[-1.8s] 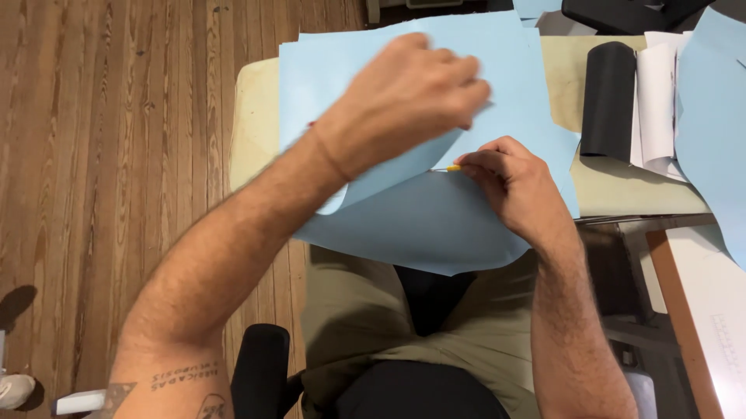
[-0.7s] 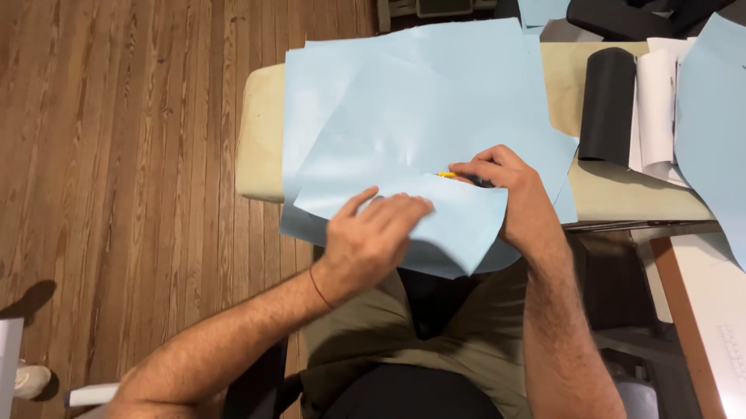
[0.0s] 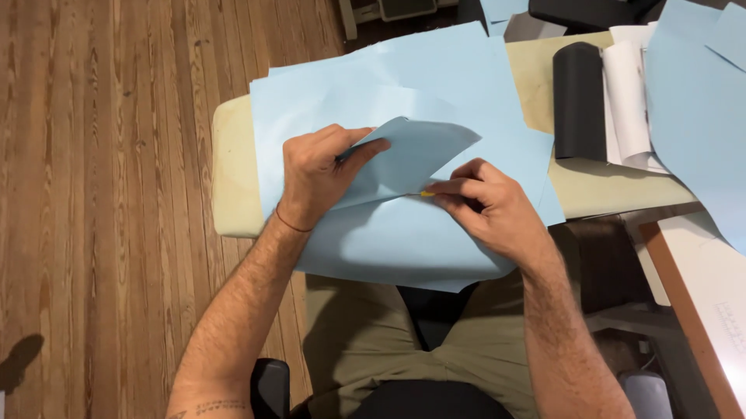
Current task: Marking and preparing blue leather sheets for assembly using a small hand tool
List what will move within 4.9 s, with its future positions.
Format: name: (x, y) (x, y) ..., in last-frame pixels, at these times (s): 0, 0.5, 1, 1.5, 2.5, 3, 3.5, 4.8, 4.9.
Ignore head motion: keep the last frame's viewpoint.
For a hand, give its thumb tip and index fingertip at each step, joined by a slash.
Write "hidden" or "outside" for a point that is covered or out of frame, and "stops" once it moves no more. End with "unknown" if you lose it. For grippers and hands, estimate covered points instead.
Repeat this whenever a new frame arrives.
yellow seam ripper: (428, 193) (427, 185) (427, 192) (427, 187) (433, 173) (433, 182) (431, 183) (422, 178) (418, 180)
small blue leather piece: (390, 151) (388, 149) (381, 140) (370, 145) (372, 141) (372, 140) (372, 141) (366, 137) (365, 137)
left hand: (380, 139)/(373, 137) (384, 136)/(380, 131) (374, 131)/(350, 147) (368, 127)/(350, 148) (364, 125)/(344, 145) (360, 122)/(338, 143) (359, 120)/(341, 141) (353, 113)/(339, 134) (352, 114)/(339, 135)
right hand: (440, 198)/(431, 188) (442, 184)/(429, 181) (435, 195)/(425, 187) (438, 185)/(426, 180) (444, 173)/(447, 162) (443, 185)/(438, 174) (440, 185)/(433, 177) (430, 182)/(425, 174) (427, 184)/(422, 176)

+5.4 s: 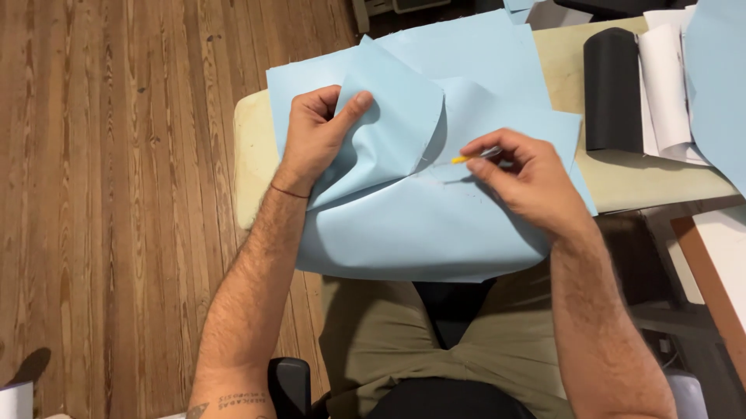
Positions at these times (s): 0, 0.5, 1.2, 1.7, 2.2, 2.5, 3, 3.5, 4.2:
yellow seam ripper: (460, 159) (431, 166) (434, 170) (428, 167) (420, 168) (403, 179) (411, 157) (416, 160) (408, 168)
small blue leather piece: (379, 122) (373, 127) (375, 128) (362, 127) (356, 126) (354, 128) (349, 119) (347, 119) (334, 116)
large blue leather sheet: (429, 194) (429, 194) (429, 194) (429, 194) (429, 194) (429, 194) (429, 194) (417, 183) (418, 185)
left hand: (366, 95)/(356, 116) (363, 98)/(352, 120) (361, 99)/(352, 121) (349, 90)/(344, 112) (347, 90)/(340, 116) (345, 86)/(342, 110) (334, 81)/(331, 107) (328, 82)/(326, 109) (305, 72)/(292, 112)
right hand: (468, 167)/(461, 153) (443, 167)/(439, 157) (444, 171)/(437, 164) (437, 169)/(430, 160) (429, 173)/(423, 164) (415, 176)/(407, 168) (419, 157)/(415, 148) (428, 160)/(420, 152) (418, 167)/(411, 165)

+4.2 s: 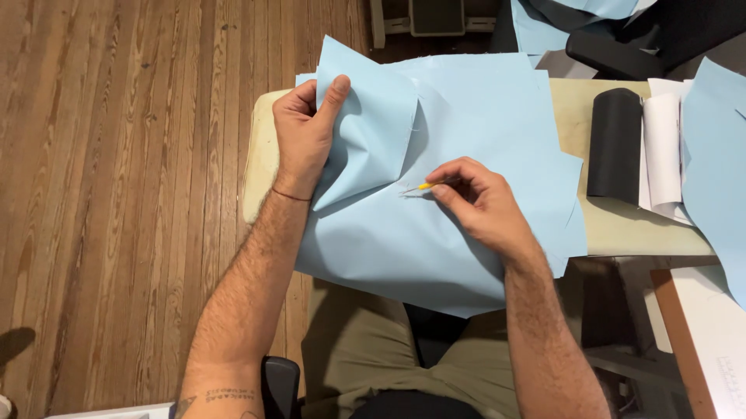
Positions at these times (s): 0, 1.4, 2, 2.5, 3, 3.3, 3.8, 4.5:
yellow seam ripper: (425, 186) (456, 185) (455, 179) (444, 180) (448, 176) (443, 177) (460, 176) (443, 162)
small blue leather piece: (364, 126) (404, 140) (388, 134) (388, 134) (381, 132) (379, 131) (371, 126) (370, 126)
large blue leather sheet: (429, 204) (441, 191) (437, 183) stops
left hand: (344, 80)/(324, 115) (386, 154)/(364, 182) (377, 144)/(357, 176) (377, 143)/(359, 175) (372, 139)/(354, 172) (372, 138)/(355, 172) (361, 128)/(350, 163) (358, 128)/(349, 161)
right hand: (435, 187)/(428, 184) (466, 190)/(463, 182) (466, 182)/(462, 176) (451, 185)/(448, 177) (456, 178)/(454, 171) (452, 180)/(449, 173) (465, 182)/(464, 170) (450, 168)/(447, 158)

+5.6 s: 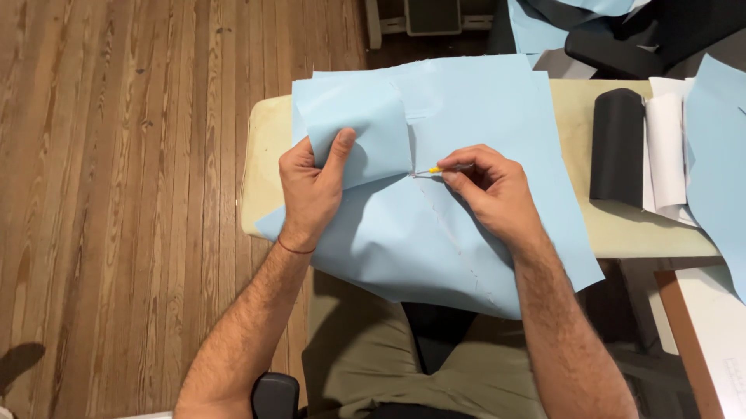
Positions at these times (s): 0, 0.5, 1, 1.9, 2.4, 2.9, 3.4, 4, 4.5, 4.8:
yellow seam ripper: (436, 170) (436, 171) (428, 176) (434, 157) (421, 168) (424, 160) (427, 152) (412, 160) (416, 128) (415, 135)
small blue leather piece: (361, 133) (360, 134) (353, 129) (351, 129) (347, 128) (345, 128) (337, 128) (335, 129) (324, 124) (321, 123)
left hand: (348, 134)/(340, 171) (347, 134)/(340, 170) (334, 128)/(331, 166) (330, 129)/(330, 168) (323, 129)/(326, 164) (319, 128)/(325, 161) (307, 121)/(317, 151) (302, 123)/(313, 151) (288, 116)/(306, 142) (286, 120)/(303, 144)
right hand: (444, 175)/(442, 164) (445, 173)/(441, 165) (434, 181)/(431, 171) (445, 158)/(439, 153) (434, 165)/(428, 158) (431, 168)/(424, 158) (437, 156)/(431, 148) (424, 162)/(418, 150) (429, 131)/(421, 123) (427, 134)/(421, 129)

